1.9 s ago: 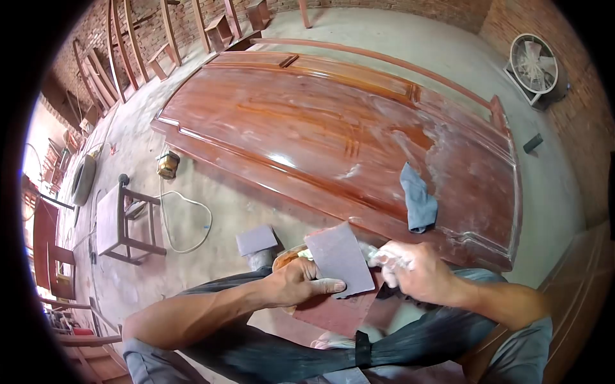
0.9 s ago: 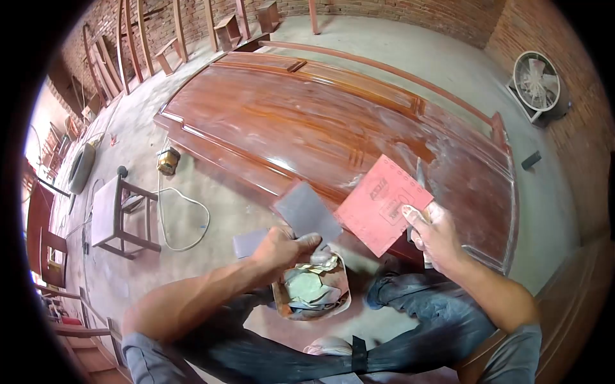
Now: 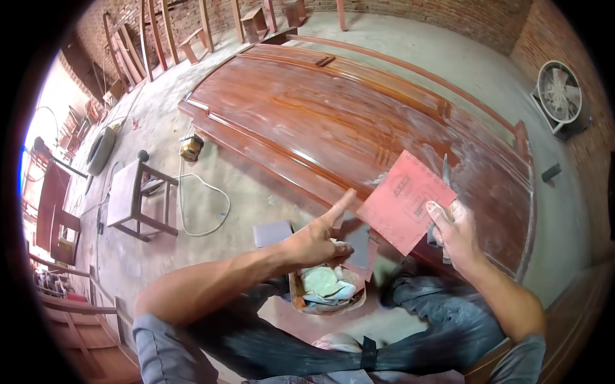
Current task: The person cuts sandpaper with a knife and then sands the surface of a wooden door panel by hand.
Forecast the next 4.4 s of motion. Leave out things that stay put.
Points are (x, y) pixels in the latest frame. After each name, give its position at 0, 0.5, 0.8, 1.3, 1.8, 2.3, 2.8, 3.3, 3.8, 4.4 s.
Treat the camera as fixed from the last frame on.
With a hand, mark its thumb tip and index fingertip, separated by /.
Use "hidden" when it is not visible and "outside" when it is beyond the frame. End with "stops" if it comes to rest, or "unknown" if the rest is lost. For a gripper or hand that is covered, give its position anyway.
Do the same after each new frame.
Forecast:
knife with wooden handle: (446, 192) (443, 198) (419, 244) (403, 251) (423, 221) (418, 219) (411, 225) (423, 218) (407, 233) (405, 247)
gray sandpaper sheet: (355, 248) (366, 260) (359, 253) (357, 249) (350, 258) (352, 270) (350, 273) (353, 278) (351, 269) (361, 281)
red-backed gray sandpaper: (406, 202) (404, 214) (387, 225) (383, 228) (380, 234) (389, 260) (382, 266) (391, 263) (386, 251) (373, 240)
left hand: (347, 247)/(355, 217) (365, 241)/(372, 242) (358, 226)/(368, 229) (353, 217)/(363, 225) (363, 231)/(355, 245) (370, 248)/(357, 261) (366, 251)/(353, 264) (376, 255)/(361, 269) (369, 242)/(359, 254) (376, 254)/(369, 258)
right hand: (429, 204)/(425, 199) (425, 211)/(421, 210) (417, 246)/(402, 220) (413, 251)/(394, 229) (401, 239)/(400, 225) (393, 242)/(396, 238) (391, 247)/(393, 246) (397, 237)/(402, 242) (385, 258)/(402, 267) (387, 260)/(391, 260)

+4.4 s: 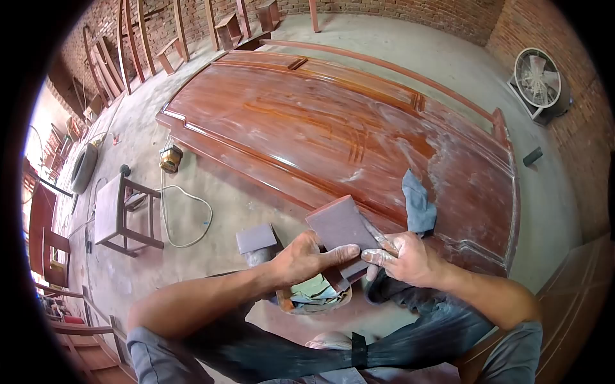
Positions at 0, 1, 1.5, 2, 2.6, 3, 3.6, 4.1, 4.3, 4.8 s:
knife with wooden handle: (381, 239) (379, 241) (380, 255) (381, 257) (391, 231) (387, 252) (357, 294) (332, 250) (284, 241) (234, 248)
gray sandpaper sheet: (341, 276) (342, 274) (325, 287) (333, 299) (341, 288) (245, 227) (252, 241) (206, 302) (218, 319) (225, 310)
red-backed gray sandpaper: (343, 233) (334, 228) (324, 238) (336, 256) (340, 246) (236, 203) (244, 237) (198, 306) (208, 323) (217, 315)
basket of sandpaper scraps: (313, 291) (313, 291) (313, 291) (313, 291) (313, 291) (313, 291) (286, 274) (248, 248) (217, 231) (197, 222)
left hand: (352, 248)/(347, 254) (346, 245)/(346, 243) (337, 256)/(334, 255) (344, 276)/(335, 274) (344, 262)/(338, 258) (243, 214)/(243, 209) (249, 242)/(245, 247) (204, 299)/(207, 302) (215, 317)/(216, 316) (220, 306)/(221, 304)
right hand: (364, 253)/(369, 253) (374, 247)/(374, 255) (382, 258)/(381, 263) (373, 257)/(369, 255) (385, 219)/(380, 228) (381, 244)/(377, 251) (342, 287)/(347, 287) (310, 243)/(318, 243) (260, 231)/(269, 231) (214, 238)/(218, 239)

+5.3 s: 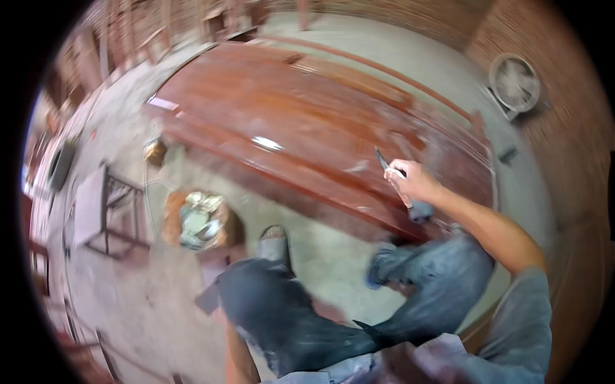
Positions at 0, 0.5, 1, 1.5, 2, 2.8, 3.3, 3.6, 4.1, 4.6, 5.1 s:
knife with wooden handle: (394, 179) (449, 223) (457, 219) stops
gray sandpaper sheet: (209, 300) (260, 311) (325, 316) (313, 294) hidden hidden (288, 209) stops
red-backed gray sandpaper: (209, 298) (257, 305) (314, 307) (306, 289) hidden hidden hidden (305, 164) (356, 200) stops
blue cloth: (421, 209) (421, 209) (421, 209) (421, 209) (421, 209) (421, 209) (445, 186) (477, 206) stops
left hand: (229, 282)/(233, 284) (305, 253)/(297, 253) (304, 239)/(296, 243) (297, 251)/(289, 255) (271, 250)/(266, 255) (259, 238)/(256, 243) (265, 225)/(263, 230) (307, 178)/(305, 180) (355, 193)/(353, 201) (356, 198)/(357, 202) (356, 198)/(359, 202)
right hand: (390, 172)/(390, 178) (459, 216)/(458, 212) (342, 254)/(346, 258) (341, 244)/(344, 249) (410, 249)/(407, 256) (429, 208)/(433, 189) (453, 192)/(458, 177) (438, 195)/(443, 181) (366, 200)/(365, 188) (361, 205)/(361, 197) (360, 214)/(363, 200)

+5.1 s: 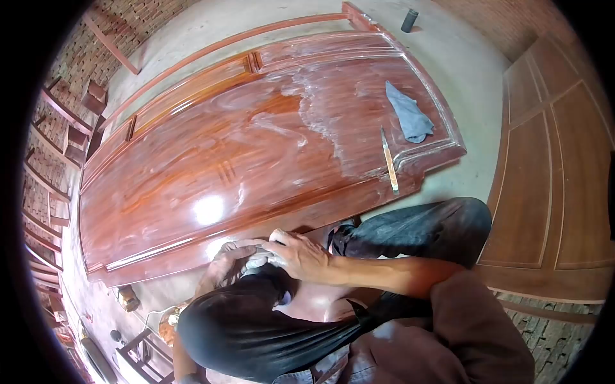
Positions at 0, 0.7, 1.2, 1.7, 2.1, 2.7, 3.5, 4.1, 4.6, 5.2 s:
red-backed gray sandpaper: (260, 251) (407, 161) (395, 174) (366, 187) (383, 179) (286, 214) (394, 165) (397, 164) (369, 176) (361, 183)
left hand: (257, 247)/(264, 244) (185, 232)/(179, 219) (166, 238)/(158, 226) stops
right hand: (271, 262)/(263, 245) (405, 163)/(405, 156) (404, 180)/(391, 175) (370, 193)/(357, 186) (384, 187)/(371, 181) (297, 218)/(284, 213) (398, 164)/(393, 164) (400, 164)/(396, 165) (372, 176)/(365, 176) (360, 182)/(354, 182)

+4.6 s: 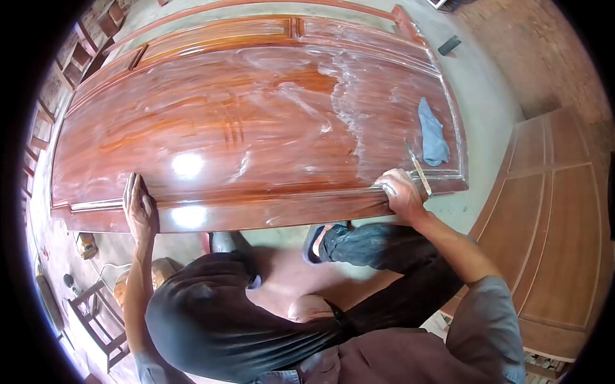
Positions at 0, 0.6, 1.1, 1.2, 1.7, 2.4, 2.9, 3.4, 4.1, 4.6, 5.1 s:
red-backed gray sandpaper: (383, 185) (376, 190) (280, 193) (219, 195) (173, 199) (156, 200) (236, 200) (227, 197) (165, 203) (243, 196) (292, 192)
right hand: (386, 186)/(380, 184) (375, 189)/(369, 187) (287, 195)/(278, 194) (230, 195)/(219, 195) (178, 197)/(173, 197) (160, 198)/(157, 196) (249, 204)/(232, 196) (243, 201)/(224, 191) (173, 208)/(168, 201) (261, 202)/(245, 192) (305, 198)/(290, 187)

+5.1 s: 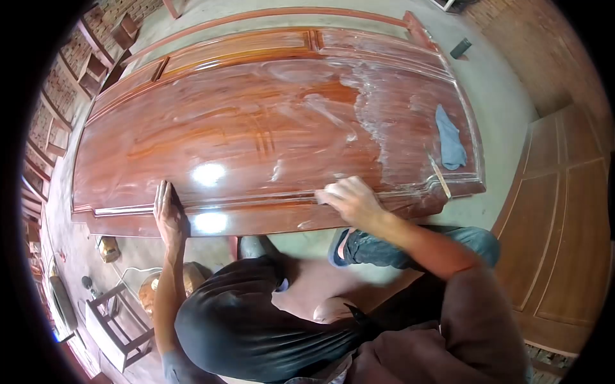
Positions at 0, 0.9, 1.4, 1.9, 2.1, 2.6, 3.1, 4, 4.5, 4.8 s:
red-backed gray sandpaper: (322, 197) (362, 193) (390, 190) (388, 189) (383, 189) (374, 200) (356, 201) (286, 207) (218, 213) (223, 212)
left hand: (171, 201)/(169, 183) (170, 201)/(169, 184) (169, 205)/(167, 182) (170, 202)/(167, 183) (170, 203)/(168, 183) (170, 205)/(167, 184) (171, 206)/(168, 183) (173, 207)/(167, 185) (172, 206)/(166, 185) (136, 213)/(126, 200)
right hand: (334, 202)/(321, 193) (373, 197)/(361, 193) (398, 193)/(387, 188) (395, 192)/(386, 187) (392, 191)/(383, 187) (385, 202)/(374, 199) (361, 204)/(351, 200) (295, 212)/(280, 208) (231, 216)/(219, 211) (231, 216)/(217, 211)

